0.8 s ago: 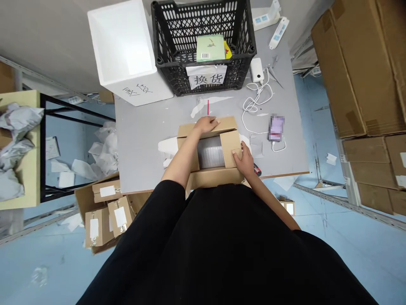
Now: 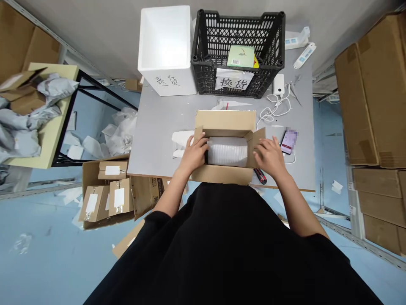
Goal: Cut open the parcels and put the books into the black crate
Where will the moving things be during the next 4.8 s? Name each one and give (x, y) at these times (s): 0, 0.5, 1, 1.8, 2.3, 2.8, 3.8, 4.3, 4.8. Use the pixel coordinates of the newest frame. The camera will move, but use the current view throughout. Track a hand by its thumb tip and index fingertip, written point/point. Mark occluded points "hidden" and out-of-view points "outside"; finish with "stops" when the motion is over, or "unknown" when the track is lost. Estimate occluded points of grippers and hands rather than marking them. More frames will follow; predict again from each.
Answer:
white foam wrapping sheet: (227, 152) (227, 152) (227, 152) (224, 151) (222, 152) (222, 152) (221, 146) (221, 144) (218, 152)
left hand: (200, 154)/(210, 150) (191, 144)/(191, 139) (197, 146)/(195, 140) (218, 149)/(205, 141) (217, 151)/(204, 145) (212, 148)/(203, 142) (202, 147)/(199, 134) (199, 146)/(202, 140) (212, 147)/(214, 141)
right hand: (254, 154)/(248, 150) (250, 152)/(254, 144) (251, 152)/(251, 144) (232, 149)/(241, 144) (226, 151)/(240, 147) (229, 151)/(239, 148) (233, 142)/(235, 138) (231, 137)/(234, 132) (221, 138)/(223, 127)

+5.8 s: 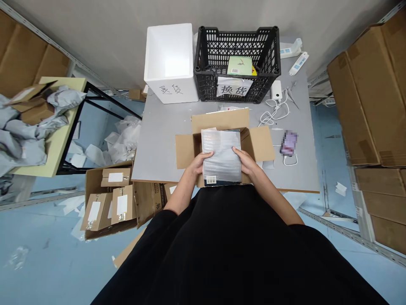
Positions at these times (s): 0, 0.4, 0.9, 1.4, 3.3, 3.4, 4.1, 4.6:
dark-covered book: (221, 158) (220, 159) (215, 154) (228, 153) (229, 166) (228, 166) (221, 161) (220, 159)
white foam wrapping sheet: (221, 155) (219, 156) (213, 152) (227, 150) (231, 164) (229, 164) (220, 159) (220, 156)
left hand: (214, 153)/(218, 153) (211, 154)/(216, 152) (208, 151)/(212, 148) (222, 148)/(224, 146) (224, 161)/(225, 161) (223, 160)/(224, 161) (213, 161)/(213, 161) (211, 160)/(208, 159)
right hand: (232, 145)/(227, 150) (247, 148)/(256, 142) (249, 152)/(250, 152) (260, 155)/(260, 155) (262, 189)/(264, 189) (254, 179)/(253, 179) (226, 161)/(226, 161) (229, 162)/(232, 159)

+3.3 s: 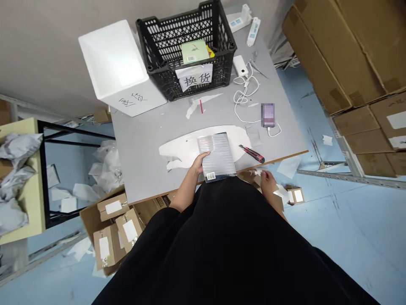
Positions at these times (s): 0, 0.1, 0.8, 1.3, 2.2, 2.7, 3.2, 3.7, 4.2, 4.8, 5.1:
dark-covered book: (217, 157) (216, 157) (209, 154) (208, 153) (205, 149) (212, 147) (220, 147) (221, 148) (221, 148) (220, 147) (214, 143)
white foam wrapping sheet: (216, 155) (214, 155) (203, 151) (204, 148) (198, 144) (206, 145) (217, 142) (222, 142) (233, 141) stops
left hand: (211, 154)/(212, 153) (209, 153)/(211, 154) (201, 157)/(201, 157) (200, 157)/(197, 156) (201, 154)/(198, 156) (209, 155)/(211, 154) (215, 157)/(209, 155) (213, 157)/(210, 156) (212, 157)/(211, 156) (214, 153)/(212, 152) (213, 150)/(209, 149)
right hand: (255, 167)/(256, 166) (244, 161)/(244, 161) (214, 153)/(214, 152) (217, 152)/(219, 148) (201, 152)/(208, 152) (211, 149)/(213, 147) unknown

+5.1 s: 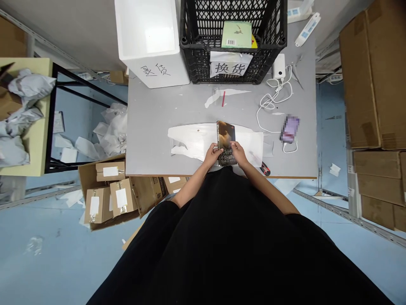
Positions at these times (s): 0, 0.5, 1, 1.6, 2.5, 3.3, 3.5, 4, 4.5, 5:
dark-covered book: (226, 143) (224, 151) (225, 153) (226, 151) (224, 147) (225, 145) (225, 139) (240, 36) (237, 20) (235, 19)
left hand: (224, 150)/(221, 148) (216, 155)/(212, 152) (215, 161)/(212, 158) (216, 160)/(214, 158) (213, 157)/(213, 155) (215, 153)/(213, 150) (214, 146)/(212, 143) (218, 53)/(217, 51) (223, 34)/(222, 31) (221, 59)/(223, 51)
right hand: (232, 144)/(230, 143) (231, 149)/(233, 149) (234, 156)/(237, 150) (233, 156)/(234, 151) (235, 149)/(235, 146) (235, 149)/(236, 146) (237, 143)/(237, 139) (256, 51)/(259, 46) (250, 31)/(251, 29) (235, 80)/(232, 75)

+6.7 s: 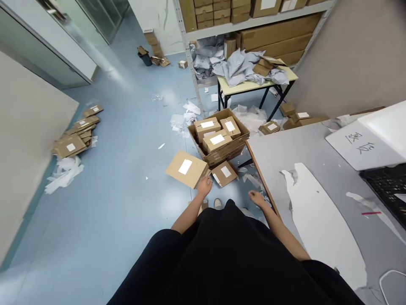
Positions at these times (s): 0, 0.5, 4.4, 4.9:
taped cardboard parcel with white label: (217, 141) (217, 141) (311, 153) (313, 149)
left hand: (211, 182)/(212, 178) (203, 157)/(203, 155) unknown
right hand: (246, 187)/(245, 188) (227, 145)/(226, 147) (343, 154)/(344, 159) (348, 143)/(354, 145)

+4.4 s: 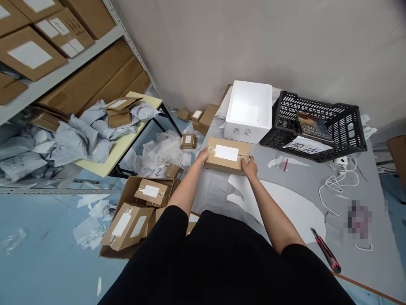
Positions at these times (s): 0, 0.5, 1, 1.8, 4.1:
taped cardboard parcel with white label: (126, 225) (126, 225) (126, 225) (126, 225) (212, 189)
right hand: (243, 158)/(247, 157) (238, 153)/(241, 148) (163, 207)/(164, 196) (119, 237)/(123, 227) (229, 208)/(232, 204)

